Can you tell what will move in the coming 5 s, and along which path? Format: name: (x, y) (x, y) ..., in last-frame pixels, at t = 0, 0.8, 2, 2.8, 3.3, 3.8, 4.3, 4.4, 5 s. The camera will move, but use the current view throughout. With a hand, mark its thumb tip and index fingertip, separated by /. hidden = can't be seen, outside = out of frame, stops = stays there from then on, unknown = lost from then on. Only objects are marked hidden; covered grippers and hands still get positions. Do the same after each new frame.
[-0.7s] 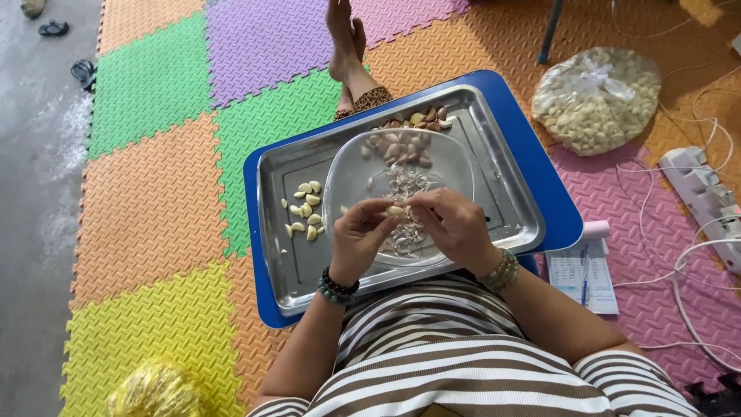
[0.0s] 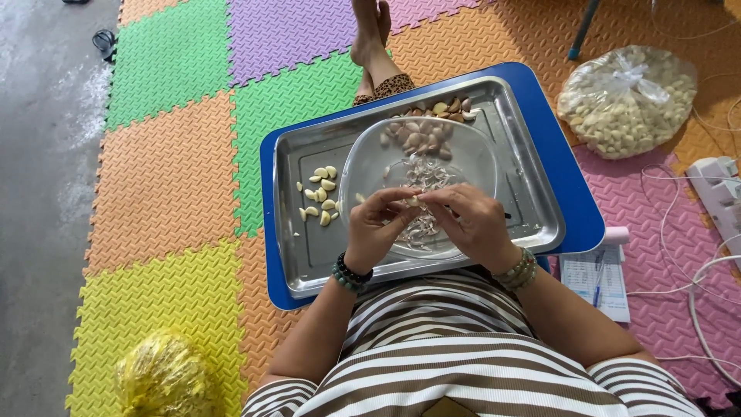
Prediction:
pale peeled garlic clove: (412, 202) (413, 199) (309, 164) hidden hidden hidden hidden hidden hidden
left hand: (426, 209)/(417, 194) (424, 210)/(413, 191) (315, 169)/(303, 158) (377, 147)/(378, 134) (332, 115)/(333, 114) (419, 197)/(419, 184) (415, 197)/(412, 186) (414, 198)/(411, 188) (415, 203)/(413, 193)
right hand: (426, 202)/(420, 198) (427, 200)/(421, 194) (424, 201)/(416, 199) (429, 200)/(421, 198) (425, 202)/(418, 196) (423, 196)/(415, 183) (419, 197)/(415, 189) stops

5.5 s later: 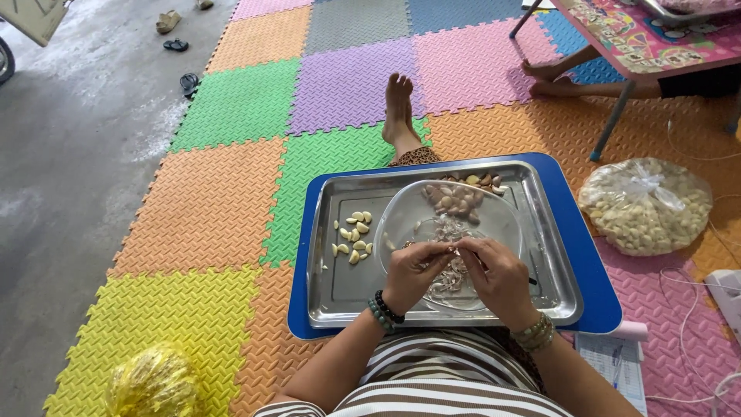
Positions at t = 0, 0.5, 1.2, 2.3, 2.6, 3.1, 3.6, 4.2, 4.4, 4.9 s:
garlic clove with pinkish skin: (454, 248) (450, 245) (449, 250) (449, 247) (448, 248) (452, 249) (442, 246) (438, 238) (437, 237) (446, 248)
left hand: (450, 254)/(451, 243) (448, 253)/(447, 242) (449, 256)/(444, 245) (446, 252)/(445, 244) (446, 250)/(444, 243) (448, 254)/(445, 246) (441, 250)/(441, 242) (439, 243)/(438, 234) (444, 246)/(439, 229) (450, 263)/(444, 245)

